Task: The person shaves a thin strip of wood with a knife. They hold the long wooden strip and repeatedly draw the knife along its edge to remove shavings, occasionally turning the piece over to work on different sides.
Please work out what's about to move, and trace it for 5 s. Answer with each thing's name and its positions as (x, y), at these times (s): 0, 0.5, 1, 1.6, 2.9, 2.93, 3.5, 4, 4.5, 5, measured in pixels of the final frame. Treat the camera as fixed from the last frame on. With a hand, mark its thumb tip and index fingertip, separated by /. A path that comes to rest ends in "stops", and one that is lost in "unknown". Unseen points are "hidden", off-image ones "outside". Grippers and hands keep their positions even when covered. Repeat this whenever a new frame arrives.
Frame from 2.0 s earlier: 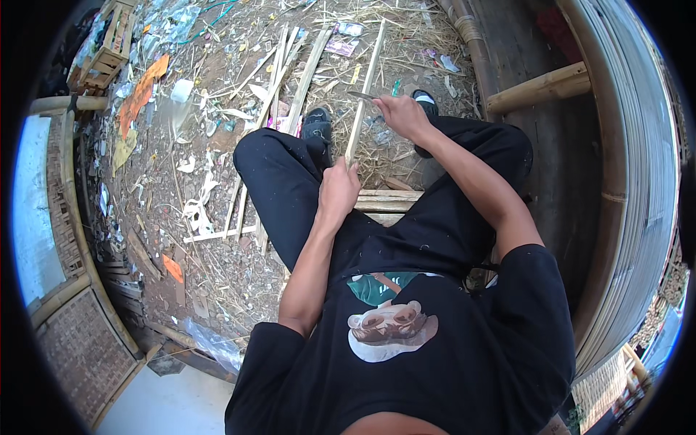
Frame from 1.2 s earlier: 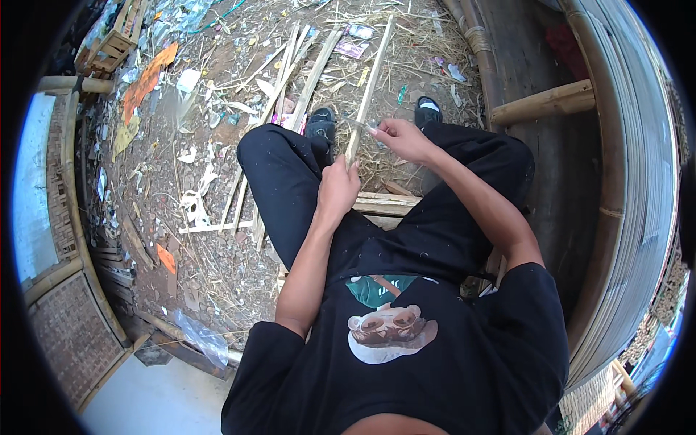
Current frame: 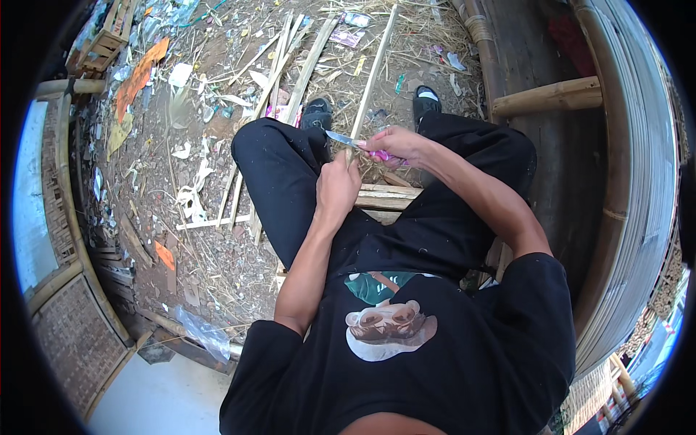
small knife with pink handle: (360, 145) (361, 146) (359, 144) (373, 114) (399, 85) (397, 84) (383, 80) (373, 85) stops
left hand: (354, 155)/(347, 159) (352, 157)/(345, 160) (352, 157)/(344, 160) (355, 156)/(347, 161) (363, 155)/(352, 157) (365, 152)/(354, 153) (363, 123)/(370, 126) (362, 123)/(361, 128) (362, 123)/(358, 125) (363, 132)/(358, 135)
right hand: (361, 144)/(369, 153) (360, 145)/(369, 155) (359, 136)/(368, 147) (371, 110)/(381, 121) (377, 71)/(382, 79) (376, 73)/(382, 81) (382, 91)/(383, 77) (387, 101)/(367, 82) (385, 94)/(364, 74) (386, 94)/(365, 80)

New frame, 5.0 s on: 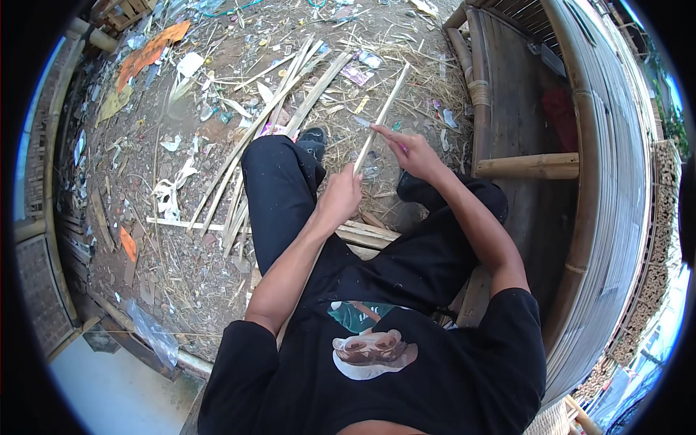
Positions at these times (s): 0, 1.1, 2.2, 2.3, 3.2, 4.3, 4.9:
long pale wooden strip: (360, 160) (353, 169) (352, 169) (353, 168) (351, 170) (339, 164) (345, 174)
small knife with pink handle: (380, 132) (390, 126) (380, 132) (378, 132) (384, 137) (377, 136) (395, 108)
left hand: (359, 171)/(353, 173) (363, 173)/(359, 182) (364, 168)/(361, 178) (363, 169)/(360, 178) (362, 171)/(356, 184) (348, 169)/(343, 183) (351, 182)/(349, 192)
right hand: (388, 141)/(373, 124) (395, 133)/(385, 114) (386, 144)/(377, 125) (386, 141)/(376, 125) (390, 144)/(387, 138) (382, 143)/(378, 137) (398, 114)/(396, 108)

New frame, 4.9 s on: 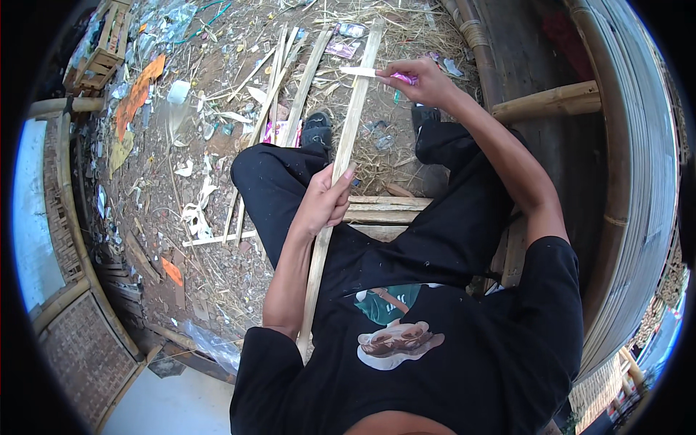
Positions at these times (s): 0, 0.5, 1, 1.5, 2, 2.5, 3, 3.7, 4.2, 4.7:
small knife with pink handle: (380, 74) (356, 119) (373, 104) (356, 127) (369, 112) (372, 107) (366, 117) (363, 133) (372, 109) (357, 128)
right hand: (384, 79)/(381, 73) (364, 125)/(358, 119) (379, 110)/(375, 103) (366, 130)/(358, 126) (377, 117)/(369, 110) (378, 116)/(373, 111) (376, 120)/(368, 113) (372, 138)/(365, 130) (378, 116)/(373, 108) (367, 133)/(360, 126)

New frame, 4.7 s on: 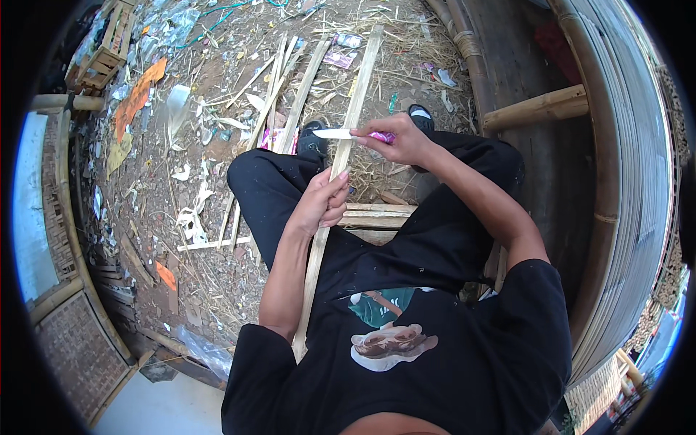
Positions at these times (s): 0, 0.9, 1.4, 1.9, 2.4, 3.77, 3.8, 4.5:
long pale wooden strip: (339, 162) (339, 160) (346, 166) (346, 169) (346, 167) (368, 159) (369, 159) (350, 157)
small knife with pink handle: (355, 134) (357, 119) (380, 90) (383, 92) (397, 74) (423, 53) (425, 51) (402, 71)
left hand: (344, 169)/(343, 181) (342, 171)/(343, 180) (351, 175)/(345, 187) (351, 181)/(348, 193) (348, 178)/(344, 190) (340, 190)/(360, 211) (342, 198)/(360, 218) (346, 177)/(360, 198)
right hand: (364, 139)/(358, 133) (363, 123)/(358, 118) (384, 100)/(382, 94) (389, 93)/(388, 90) (402, 79)/(402, 78) (419, 33)/(406, 45) (425, 30)/(411, 40) (386, 53)/(386, 67)

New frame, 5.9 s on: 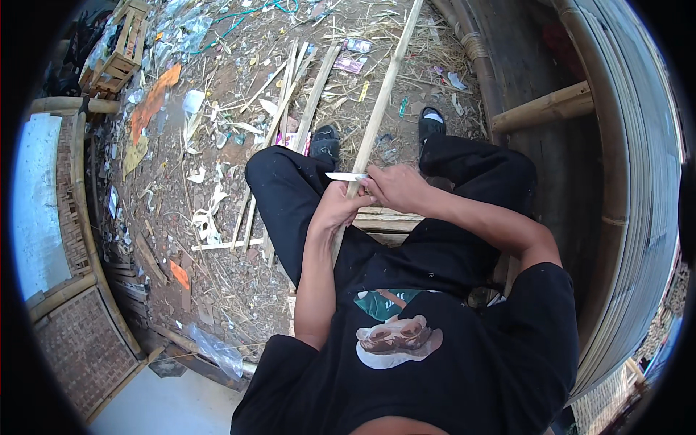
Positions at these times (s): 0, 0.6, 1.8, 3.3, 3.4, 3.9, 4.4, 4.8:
long pale wooden strip: (361, 161) (359, 166) (353, 166) (358, 156) (355, 156) (357, 153) (339, 138) (267, 100)
small knife with pink handle: (364, 178) (388, 124) (379, 129) (360, 168) (359, 166) (362, 162) (385, 99) (298, 91)
left hand: (376, 195)/(368, 192) (369, 203)/(359, 192) (363, 203)/(354, 191) (364, 201)/(356, 190) (363, 200)/(354, 190) (364, 201)/(356, 191) (365, 153)/(355, 148) (333, 117)/(315, 106)
right hand: (366, 177)/(378, 175) (382, 132)/(394, 136) (373, 130)/(387, 134) (355, 165)/(375, 169) (352, 167)/(374, 171) (358, 156)/(377, 162) (373, 84)/(358, 104) (272, 110)/(281, 95)

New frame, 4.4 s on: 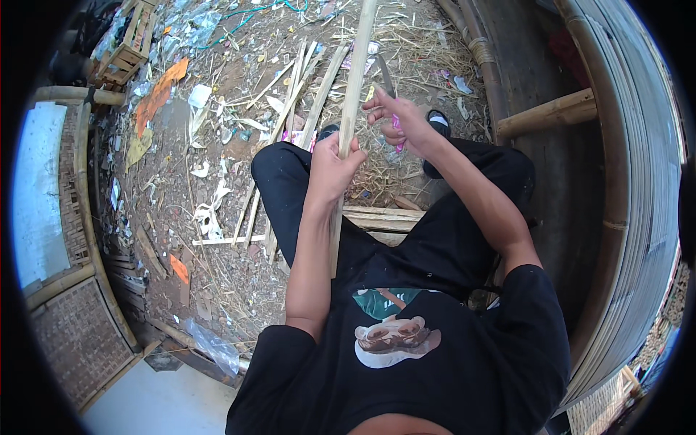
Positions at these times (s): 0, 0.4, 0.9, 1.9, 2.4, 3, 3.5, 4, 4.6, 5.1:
long pale wooden strip: (346, 136) (278, 96) (312, 169) (351, 165) (350, 165) (350, 167) (349, 166) (347, 165) (349, 172) (348, 176)
small knife with pink handle: (393, 100) (308, 88) (355, 114) (358, 153) (358, 148) (364, 139) (382, 99) (390, 78) (378, 92) (388, 87)
left hand: (372, 152)/(362, 147) (342, 115)/(324, 103) (290, 212)/(275, 202) (365, 173)/(359, 185) (360, 181)/(360, 182) (360, 182)/(361, 181) (356, 183)/(355, 185) (354, 182)/(349, 184) (356, 186)/(347, 198) (349, 194)/(343, 201)
right hand: (382, 85)/(366, 104) (282, 105)/(291, 91) (363, 133)/(372, 115) (369, 161)/(354, 149) (370, 149)/(355, 143) (373, 142)/(367, 138) (385, 101)/(383, 95) (393, 78)/(394, 73) (378, 93)/(392, 98) (386, 87)/(402, 94)

